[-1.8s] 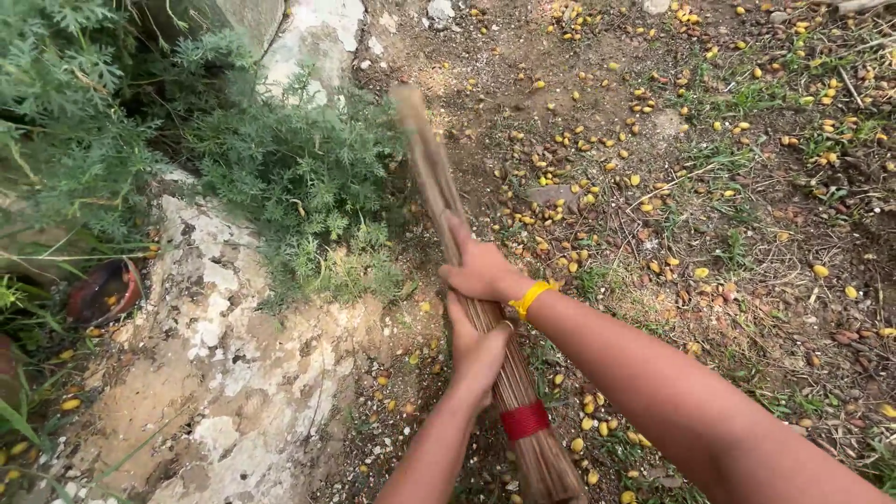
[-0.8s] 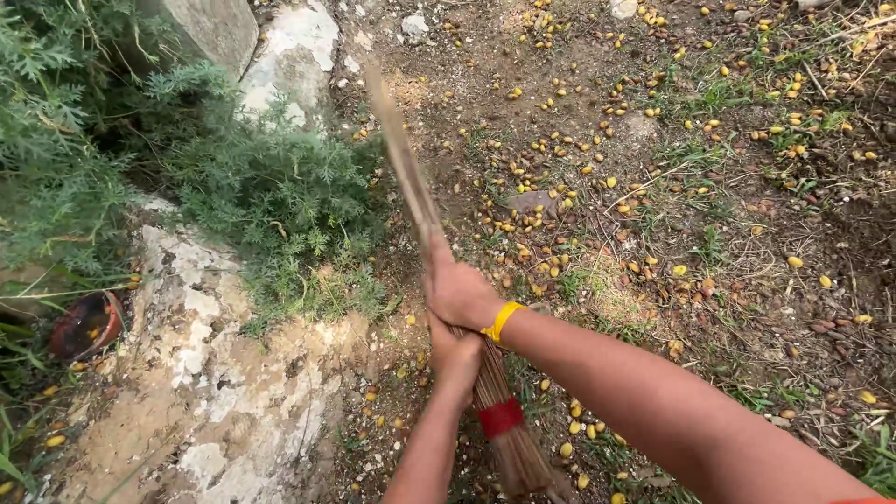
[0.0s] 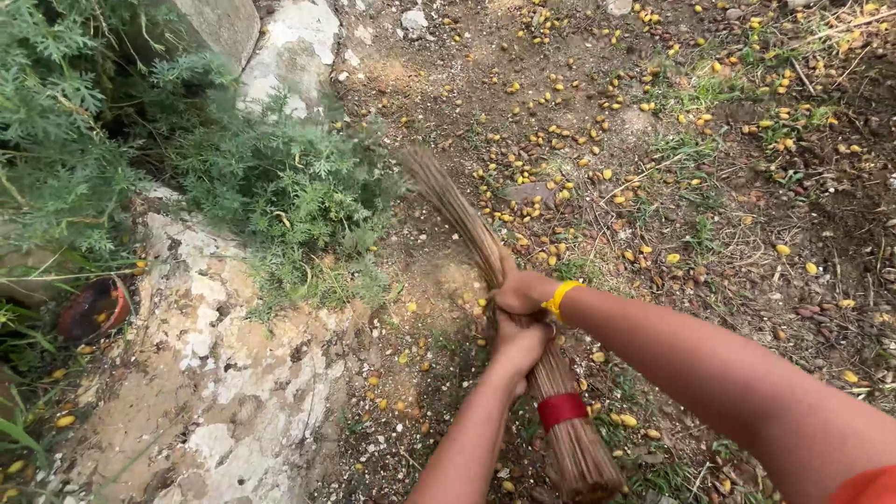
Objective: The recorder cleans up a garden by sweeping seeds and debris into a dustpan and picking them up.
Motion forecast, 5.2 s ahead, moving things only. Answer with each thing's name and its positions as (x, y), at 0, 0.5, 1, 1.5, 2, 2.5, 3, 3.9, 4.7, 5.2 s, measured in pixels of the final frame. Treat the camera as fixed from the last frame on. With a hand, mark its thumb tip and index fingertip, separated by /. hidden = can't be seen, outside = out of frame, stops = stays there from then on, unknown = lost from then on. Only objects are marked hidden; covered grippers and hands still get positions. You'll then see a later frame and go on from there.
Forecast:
stick broom with red binding: (515, 311) (553, 282) (687, 303) (685, 346) (788, 263) (811, 253) (759, 363) outside outside outside
left hand: (548, 322)/(530, 299) (561, 316)/(533, 285) (579, 363)/(557, 343) (568, 364)/(551, 351) (572, 366)/(558, 349) (577, 376)/(559, 357) (546, 361)/(528, 339) (446, 451)/(446, 450) outside outside
right hand: (491, 294)/(508, 244) (528, 276)/(537, 225) (665, 296)/(670, 239) (655, 346)/(650, 272) (770, 280)/(758, 211) (803, 237)/(797, 199) (788, 404)/(726, 326) outside outside outside/(716, 457)

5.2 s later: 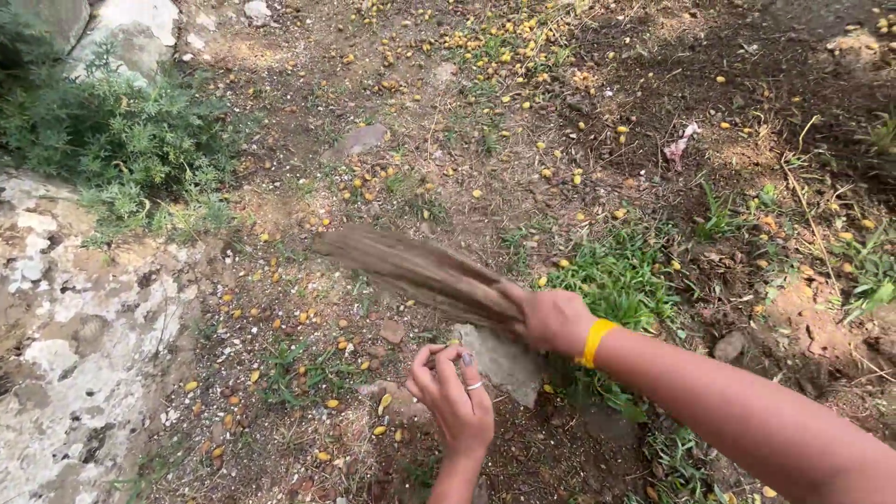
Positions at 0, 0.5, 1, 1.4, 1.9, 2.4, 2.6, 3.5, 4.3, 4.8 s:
stick broom with red binding: (518, 314) (475, 307) (449, 302) (538, 254) (385, 428) (398, 322) (374, 363) (437, 317) (512, 312) (484, 324)
left hand: (468, 362)/(460, 352) (460, 350)/(457, 345) (468, 364)/(474, 362) (516, 350)/(506, 335) (511, 401)/(448, 435) (462, 388)/(366, 356) (436, 397)/(355, 370) (488, 378)/(427, 327) (542, 370)/(487, 307) (517, 389)/(466, 333)
right hand: (514, 324)/(500, 285) (458, 326)/(446, 280) (439, 318)/(428, 265) (496, 222)/(512, 186) (385, 483)/(327, 389) (392, 290)/(428, 266) (432, 293)/(439, 274) (542, 272)/(542, 270) (559, 281)/(551, 267) (598, 211)/(595, 203)

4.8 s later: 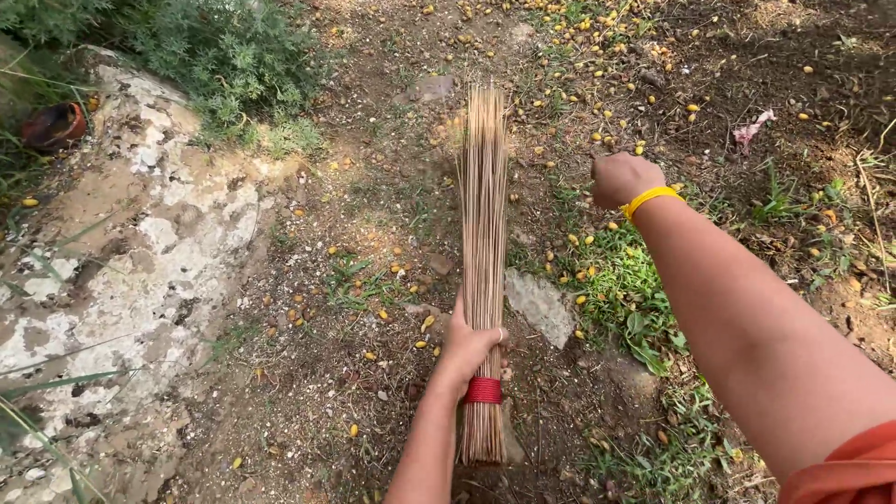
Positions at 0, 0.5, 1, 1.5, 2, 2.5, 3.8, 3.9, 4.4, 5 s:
stick broom with red binding: (483, 277) (588, 328) (432, 260) (453, 267) (437, 260) (471, 273) (531, 288) (517, 302) (548, 271) (564, 276)
left hand: (503, 337)/(465, 284) (539, 387)/(542, 346) (439, 290)/(417, 249) (454, 307)/(441, 268) (435, 299)/(439, 257) (471, 311)/(460, 273) (492, 349)/(492, 301) (499, 356)/(499, 310) (543, 335)/(524, 283) (565, 331)/(561, 261)
right hand: (609, 195)/(608, 188) (588, 78)/(614, 65) (538, 192)/(543, 180) (574, 249)/(565, 240) (577, 256)/(580, 258) (579, 258)/(578, 255) (604, 260)/(604, 249) (610, 259)/(605, 243) (556, 270)/(556, 274) (568, 253)/(582, 269)

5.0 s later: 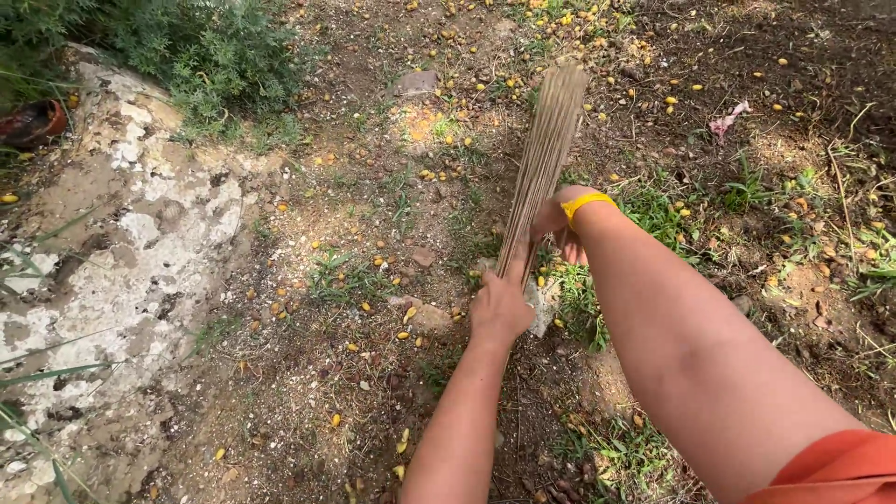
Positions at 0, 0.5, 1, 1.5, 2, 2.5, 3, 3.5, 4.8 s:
stick broom with red binding: (518, 252) (442, 241) (436, 249) (314, 294) (361, 333) (374, 336) (389, 274) (406, 278) (452, 223)
left hand: (520, 307)/(514, 237) (429, 303)/(440, 241) (472, 277)/(393, 235) (384, 300)/(294, 313) (236, 344)/(175, 366) (213, 365)/(201, 373) (232, 360)/(188, 383) stops
right hand: (524, 232)/(538, 247) (549, 243)/(558, 248) (464, 227)/(475, 244) (315, 306)/(310, 259) (343, 367)/(314, 315) (350, 346)/(330, 312) (353, 277)/(346, 241) (365, 295)/(346, 270) (429, 228)/(441, 216)

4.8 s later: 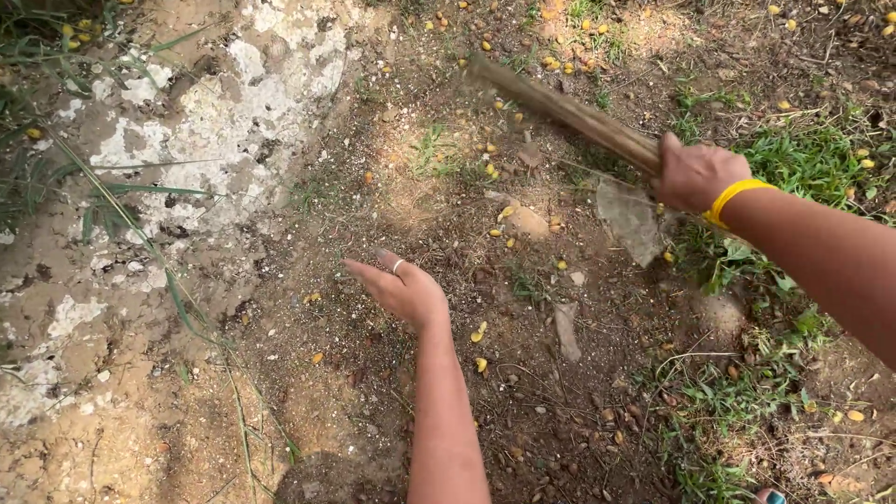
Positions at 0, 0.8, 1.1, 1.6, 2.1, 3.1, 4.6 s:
stick broom with red binding: (686, 171) (601, 219) (611, 216) outside outside outside outside
left hand: (385, 255)/(342, 264) (472, 222)/(439, 205) (575, 186)/(510, 176) outside unknown
right hand: (652, 169)/(670, 156) (549, 192)/(577, 173) (578, 171)/(620, 177) outside unknown

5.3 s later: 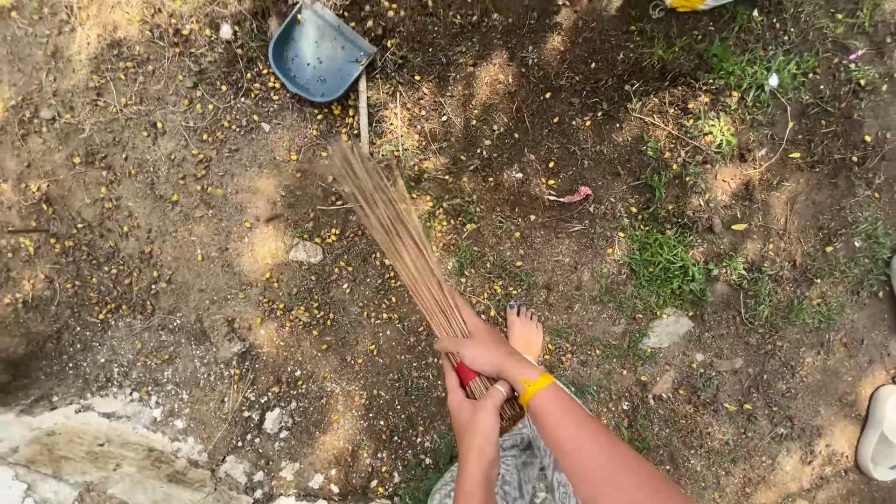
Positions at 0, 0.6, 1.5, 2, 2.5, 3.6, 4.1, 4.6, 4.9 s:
stick broom with red binding: (427, 287) (444, 262) (516, 238) (552, 326) (474, 317) (546, 380) (525, 337) (527, 324) (507, 304)
left hand: (506, 384)/(452, 346) (477, 340)/(458, 306) (507, 347)/(487, 284) (510, 366)/(517, 339) (408, 264)/(412, 251) (524, 282)/(537, 278) (530, 253)/(537, 248) (496, 218)/(513, 211) (443, 159)/(451, 140)
right hand: (449, 344)/(459, 290) (434, 295)/(440, 278) (494, 267)/(513, 261) (535, 319)/(544, 328) (444, 331)/(481, 336) (554, 358)/(564, 368) (512, 341)/(524, 348) (516, 324)/(538, 327) (495, 316)/(519, 313)

